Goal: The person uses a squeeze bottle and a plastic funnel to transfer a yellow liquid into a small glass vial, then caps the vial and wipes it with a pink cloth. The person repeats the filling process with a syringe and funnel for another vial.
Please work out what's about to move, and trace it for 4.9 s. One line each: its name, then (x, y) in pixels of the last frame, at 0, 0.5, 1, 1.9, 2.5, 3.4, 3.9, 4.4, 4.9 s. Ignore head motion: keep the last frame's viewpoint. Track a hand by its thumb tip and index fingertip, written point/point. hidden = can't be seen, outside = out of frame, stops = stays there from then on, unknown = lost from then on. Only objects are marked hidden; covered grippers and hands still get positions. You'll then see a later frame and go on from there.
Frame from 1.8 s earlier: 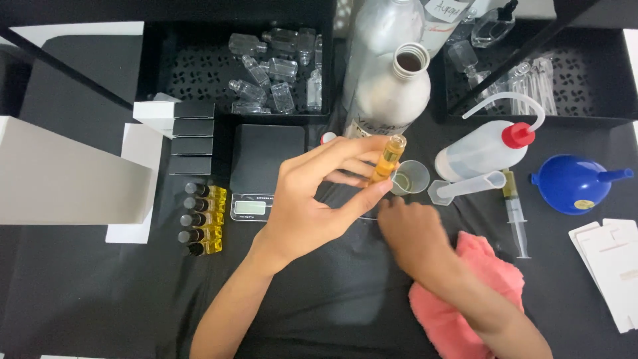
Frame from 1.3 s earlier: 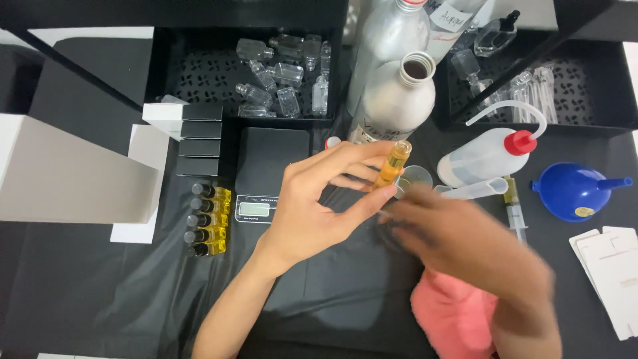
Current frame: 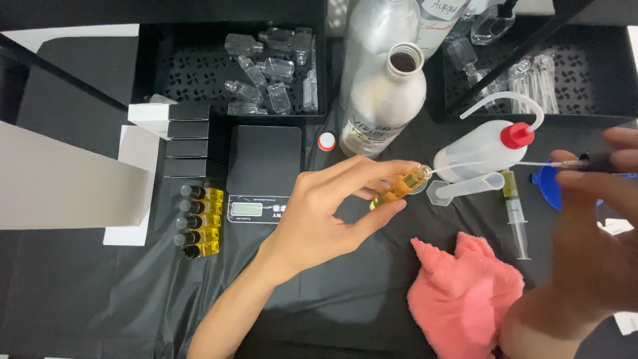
slim glass vial of yellow liquid: (401, 186) (401, 188) (407, 197) (404, 201) stops
black spray cap with dip tube: (594, 163) (586, 167) (506, 180) (442, 186) (442, 193) (445, 189) (443, 189) (440, 185) (437, 185)
left hand: (403, 203)/(412, 169) (401, 199)/(413, 169) (405, 205)/(422, 180) (409, 208)/(420, 186) (410, 212)/(426, 181) (411, 208)/(423, 187) (409, 208)/(423, 180) (409, 208)/(419, 187) (408, 210)/(415, 189)
right hand: (572, 139)/(568, 184) (563, 141)/(555, 184) (504, 174)/(488, 195) (483, 209)/(451, 196) (459, 168)/(465, 185) (425, 210)/(435, 163) (437, 183)/(440, 159) (464, 213)/(442, 150) (423, 196)/(434, 174)

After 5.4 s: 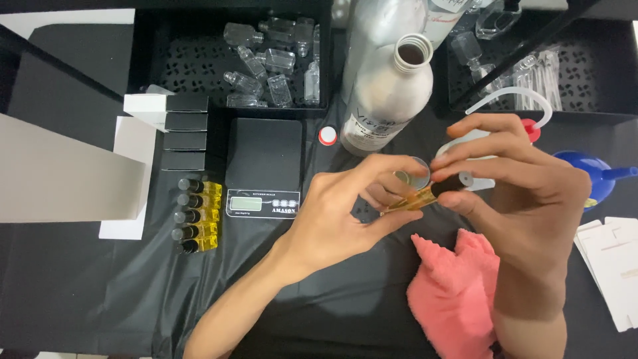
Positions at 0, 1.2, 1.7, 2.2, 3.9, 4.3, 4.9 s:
slim glass vial of yellow liquid: (411, 200) (422, 191) (397, 171) (418, 195) hidden hidden hidden
black spray cap with dip tube: (451, 183) (459, 177) (407, 143) (454, 178) hidden (451, 159) (390, 173)
pink cloth: (453, 294) (453, 294) (453, 294) (452, 300) (435, 163) (454, 186) (421, 208)
left hand: (421, 215)/(421, 173) (418, 203)/(439, 206) (398, 190)/(421, 194) (405, 205)/(434, 178) (383, 181)/(418, 150) (403, 242)/(414, 228) (391, 179)/(400, 155)
right hand: (434, 196)/(442, 178) (457, 162)/(441, 177) (451, 299)/(455, 246) (467, 263)/(437, 249) (421, 169)/(430, 129) (498, 161)/(450, 189) (417, 172)/(466, 95)

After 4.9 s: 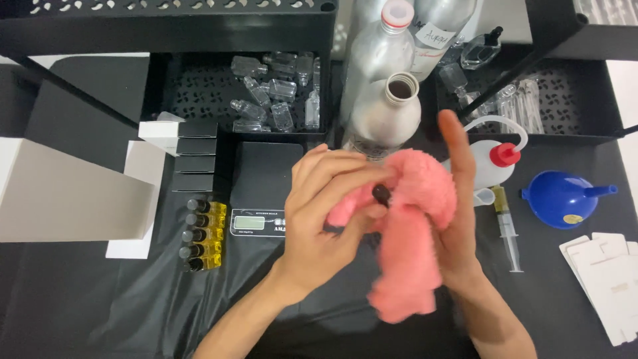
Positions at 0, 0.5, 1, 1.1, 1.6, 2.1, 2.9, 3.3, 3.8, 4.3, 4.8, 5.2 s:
slim glass vial of yellow liquid: hidden hidden (357, 186) (356, 183) (365, 191) (375, 199) (349, 203) (351, 212) (347, 204) (342, 196) (370, 226) (343, 212)
black spray cap with dip tube: (382, 193) (378, 207) (323, 163) (309, 155) (351, 187) (340, 186) (310, 180) (315, 186) (361, 199) (273, 168) (353, 208) (293, 171)
pink cloth: (409, 224) (407, 228) (416, 235) (435, 244) (387, 239) (425, 199) (390, 249) (391, 219) (378, 261) (434, 268) (383, 254) (405, 270)
left hand: (382, 199)/(389, 179) (386, 217)/(390, 203) (336, 177)/(341, 165) (323, 169)/(329, 157) (360, 205)/(370, 194) (352, 198)/(359, 188) (319, 195)/(337, 193) (323, 202)/(342, 207) (365, 212)/(382, 219) (305, 182)/(305, 188) (372, 218)/(372, 214) (300, 189)/(324, 186)
right hand: (405, 193)/(445, 125) (407, 201)/(384, 165) (434, 229)/(395, 197) (441, 243)/(411, 202) (387, 223)/(377, 217) (410, 244)/(399, 177) (379, 219)/(375, 238) (411, 235)/(387, 177) (369, 232)/(406, 229) (410, 267)/(441, 266) (381, 250)/(401, 231) (404, 258)/(439, 267)

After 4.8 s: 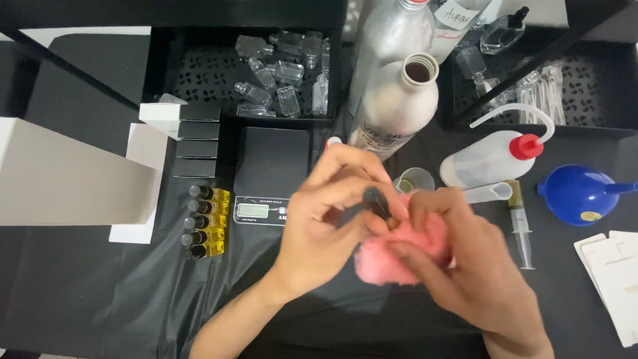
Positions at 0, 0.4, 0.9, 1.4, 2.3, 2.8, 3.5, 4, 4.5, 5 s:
slim glass vial of yellow liquid: (391, 221) (370, 207) (390, 219) (352, 220) (295, 222) (209, 195) hidden hidden hidden hidden
black spray cap with dip tube: (376, 202) (314, 160) (372, 184) (439, 207) (291, 207) (198, 186) (208, 184) stops
pink cloth: (401, 251) (426, 269) (415, 266) (438, 270) (450, 258) stops
left hand: (396, 215)/(396, 210) (322, 181)/(345, 178) (368, 196)/(398, 195) (416, 219)/(440, 214) (409, 267)/(420, 295) (391, 268)/(367, 276) (392, 245)/(381, 278) (393, 245)/(380, 277) (388, 246)/(379, 278) (397, 265)/(374, 283)
right hand: (400, 247)/(422, 228) (425, 257)/(463, 268) (394, 250)/(431, 255) (447, 235)/(438, 204) (270, 237)/(268, 209) (196, 198)/(181, 190) (211, 192)/(196, 184) (200, 197)/(200, 185) (203, 197)/(195, 183) (210, 199)/(189, 176)

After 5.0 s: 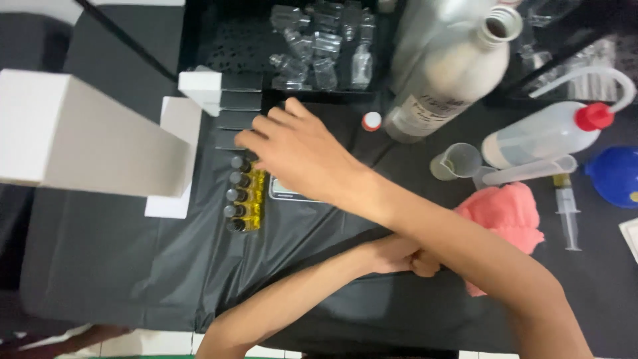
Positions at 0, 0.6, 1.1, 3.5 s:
plastic syringe with tube: (566, 206) (566, 206) (568, 198) outside
plastic graduated cylinder: (525, 172) (525, 172) (525, 172) (453, 165)
left hand: (446, 236)/(419, 256) (458, 237)/(465, 260) (464, 236)/(471, 261) (500, 162)/(507, 143)
right hand: (260, 164)/(241, 139) outside (588, 217)/(591, 195) outside

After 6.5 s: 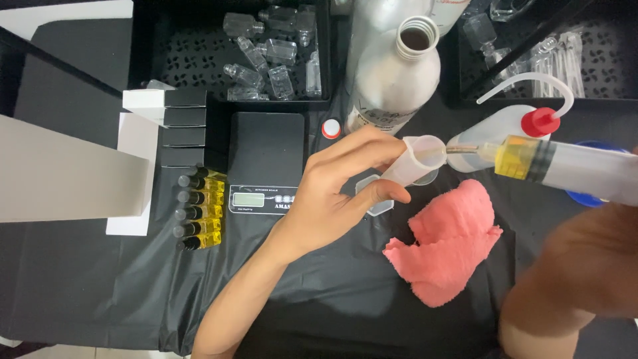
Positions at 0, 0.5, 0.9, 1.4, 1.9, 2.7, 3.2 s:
plastic graduated cylinder: (403, 172) (404, 164) (408, 168) (421, 180) (430, 184) (532, 175) (522, 185)
left hand: (408, 185)/(412, 158) (412, 181)/(412, 154) (416, 178)/(421, 158) (427, 193)/(429, 170) (426, 198)/(439, 169) (420, 189)/(430, 139) (428, 200)/(415, 107)

